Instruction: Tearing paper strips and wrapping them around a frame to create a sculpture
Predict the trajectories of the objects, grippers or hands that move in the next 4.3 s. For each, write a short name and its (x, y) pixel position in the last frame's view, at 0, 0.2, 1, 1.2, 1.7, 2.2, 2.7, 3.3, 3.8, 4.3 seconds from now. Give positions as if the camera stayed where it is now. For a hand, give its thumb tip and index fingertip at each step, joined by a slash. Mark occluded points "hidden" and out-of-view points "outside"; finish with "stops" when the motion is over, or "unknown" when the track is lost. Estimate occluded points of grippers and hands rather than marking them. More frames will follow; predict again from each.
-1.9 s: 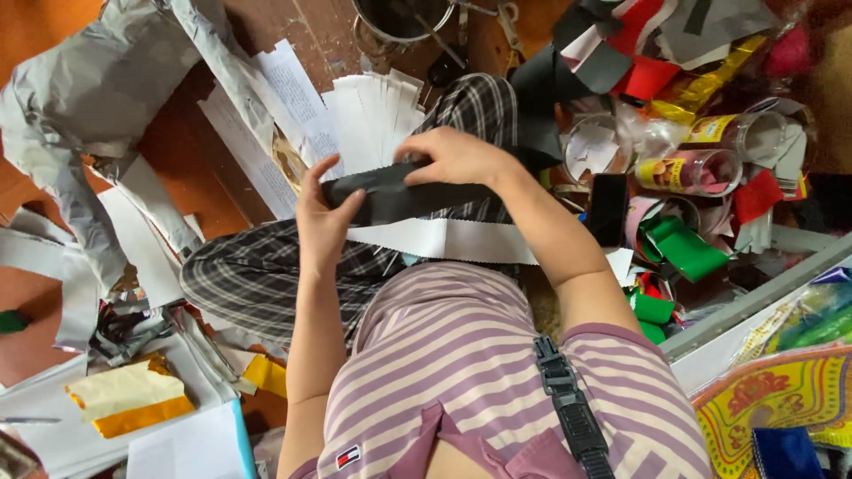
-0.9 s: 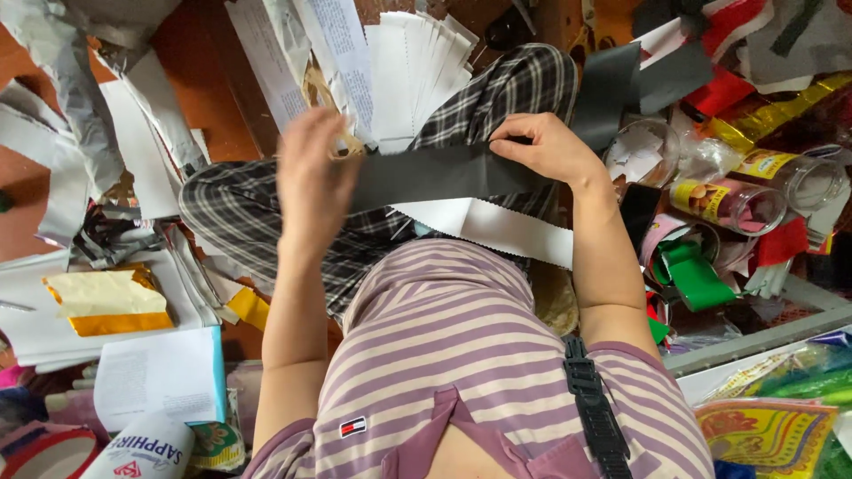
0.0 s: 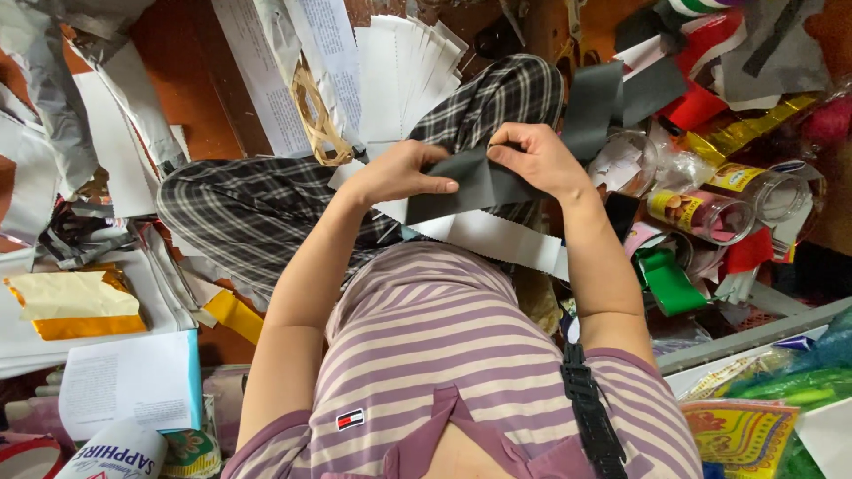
black paper strip: (469, 182) (468, 178) (449, 181) (435, 199) (443, 188) (441, 179) (405, 147) (411, 127) (402, 148) (350, 171)
left hand: (453, 183)/(456, 167) (453, 184)/(444, 187) (430, 183)/(429, 183) (439, 181)/(440, 182) (425, 181)/(432, 174) (411, 185)/(407, 190) (396, 142)/(401, 124) (388, 135)/(388, 113) (389, 151)/(388, 140) (332, 162)/(336, 159)
right hand: (483, 152)/(483, 156) (499, 140)/(500, 147) (477, 147)/(477, 101) (436, 176)/(442, 168) (458, 177)/(450, 161) (471, 150)/(476, 142) (506, 104)/(512, 92) (437, 125)/(443, 119) (415, 146)/(428, 133) (362, 152)/(360, 115)

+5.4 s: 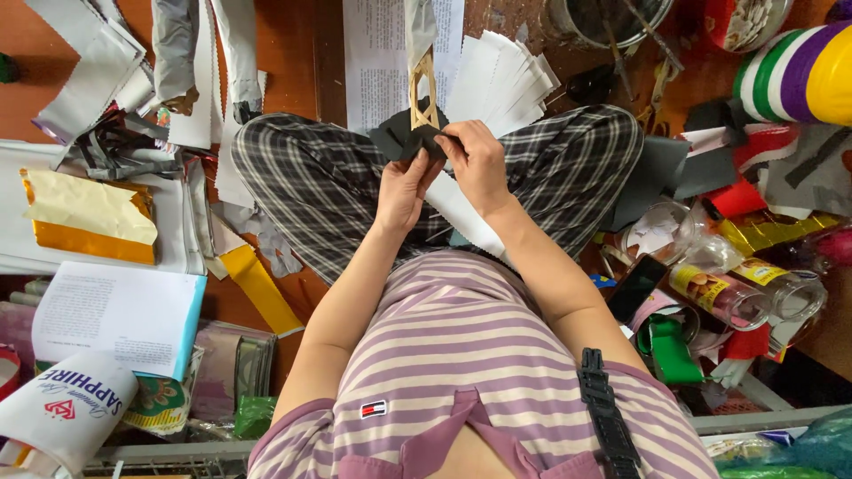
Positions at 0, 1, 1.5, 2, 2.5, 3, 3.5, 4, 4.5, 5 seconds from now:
black paper strip: (413, 138) (441, 144) (452, 145) (438, 149) (432, 146) (432, 142) (427, 152) (429, 152) (429, 158) (407, 159)
long white serrated paper strip: (466, 217) (466, 217) (466, 217) (466, 217) (466, 217) (472, 215) (585, 165) (566, 94) (529, 181) (534, 190)
paper-covered bamboo animal frame: (421, 29) (421, 32) (422, 32) (423, 31) (418, 38) (419, 31) outside outside (415, 26) (410, 23)
left hand: (426, 150)/(427, 136) (458, 112)/(409, 60) (461, 112)/(424, 69) (457, 113)/(430, 76) (456, 116)/(431, 84) (451, 118)/(433, 84) (444, 123)/(430, 90) (447, 119)/(431, 95) (415, 88)/(422, 88) (386, 130)/(403, 138)
right hand: (438, 135)/(443, 138) (449, 120)/(445, 110) (446, 160)/(463, 149) (439, 132)/(453, 134) (464, 123)/(453, 117) (454, 164)/(472, 170) (598, 42)/(603, 49) outside (457, 138)/(444, 112) (421, 151)/(399, 124)

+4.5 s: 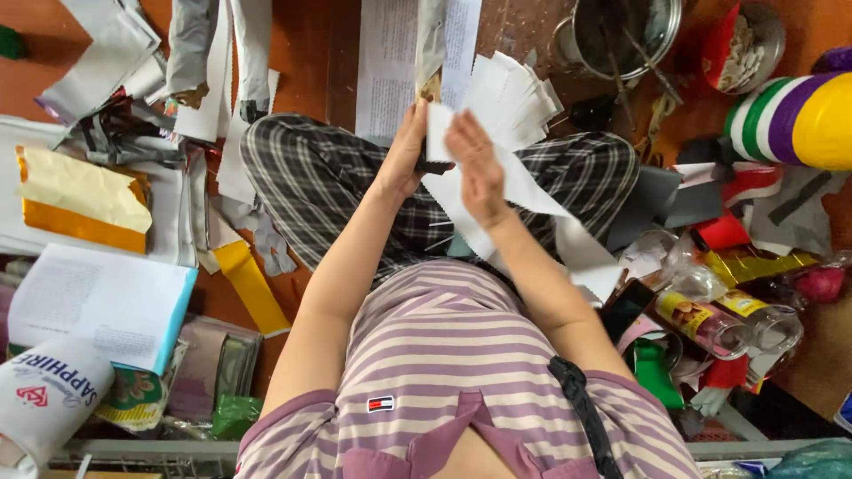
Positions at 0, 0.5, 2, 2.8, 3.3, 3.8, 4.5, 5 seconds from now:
black paper strip: (433, 165) (412, 164) (437, 170) (440, 170) (442, 170) hidden hidden (442, 162)
long white serrated paper strip: (530, 193) (534, 203) (580, 186) (581, 185) (587, 150) (602, 140) (420, 135) (377, 116)
paper-covered bamboo animal frame: (430, 40) (426, 36) (439, 51) stops
left hand: (426, 97)/(431, 99) (394, 135)/(410, 144) (450, 135)/(429, 121) (445, 142)/(424, 123) (453, 143)/(439, 131) (461, 140)/(444, 127) (435, 127)/(448, 119) (357, 111)/(311, 80)
right hand: (462, 148)/(452, 122) (426, 158)/(407, 130) (446, 144)/(450, 164) (447, 144)/(464, 177) (530, 139)/(537, 137) (456, 150)/(477, 111) (434, 110)/(428, 119) (434, 107)/(420, 103)

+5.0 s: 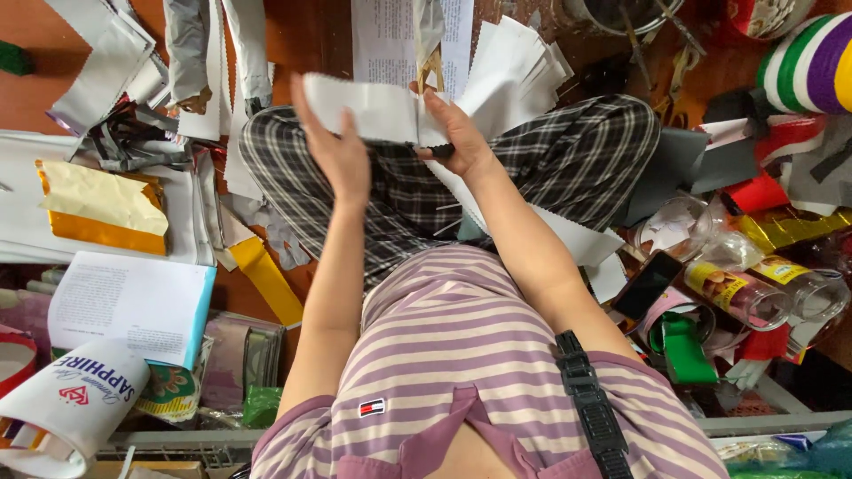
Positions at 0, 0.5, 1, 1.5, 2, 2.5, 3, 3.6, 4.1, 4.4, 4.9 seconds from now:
long white serrated paper strip: (366, 109) (508, 1) (433, 85) (511, 83) (406, 115) (408, 119) (322, 23) (474, 95) (491, 77) (385, 86) outside
paper-covered bamboo animal frame: (427, 29) (412, 29) outside outside outside outside outside outside outside outside outside
left hand: (348, 104)/(296, 77) (496, 82)/(508, 15) (453, 102)/(435, 103) (451, 117)/(424, 100) (459, 149)/(409, 85) (462, 162)/(414, 91) (347, 21)/outside (441, 103)/(394, 76) (445, 129)/(411, 73) (465, 144)/(410, 68) outside
right hand: (427, 93)/(414, 89) (423, 111)/(450, 120) (450, 85)/(451, 98) (453, 119)/(446, 102) (415, 90)/(424, 88) (421, 122)/(419, 89) (405, 131)/(433, 75) (435, 97)/(437, 114) (407, 85)/(417, 68) (403, 80)/(403, 71) (390, 108)/(417, 43)

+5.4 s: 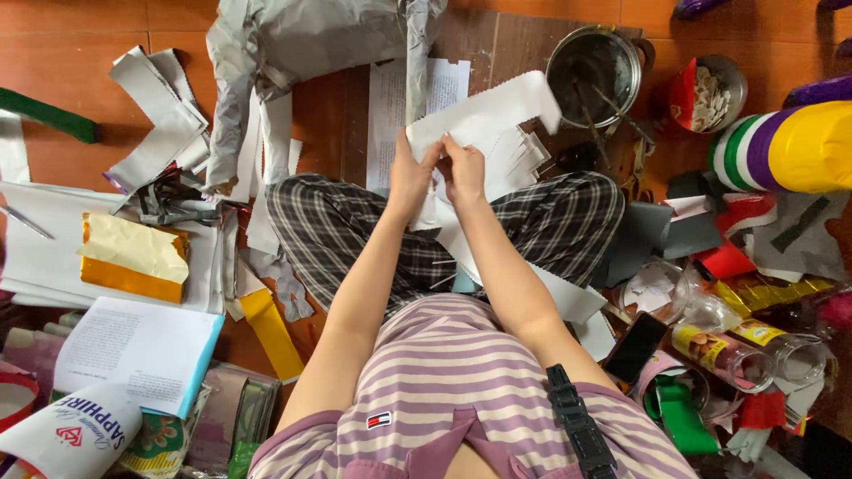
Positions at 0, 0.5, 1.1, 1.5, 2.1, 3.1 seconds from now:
long white serrated paper strip: (479, 113) (472, 143) (404, 133) (375, 52) (427, 112) (417, 88)
left hand: (439, 139)/(408, 122) (448, 153)/(420, 134) (452, 159)/(409, 120) (389, 59)/(357, 18) (443, 113)/(414, 101) (406, 82)/(363, 39)
right hand: (441, 132)/(446, 148) (446, 141)/(440, 139) (410, 112)/(407, 121) (414, 118)/(424, 94) (441, 109)/(448, 128) (419, 77)/(427, 70)

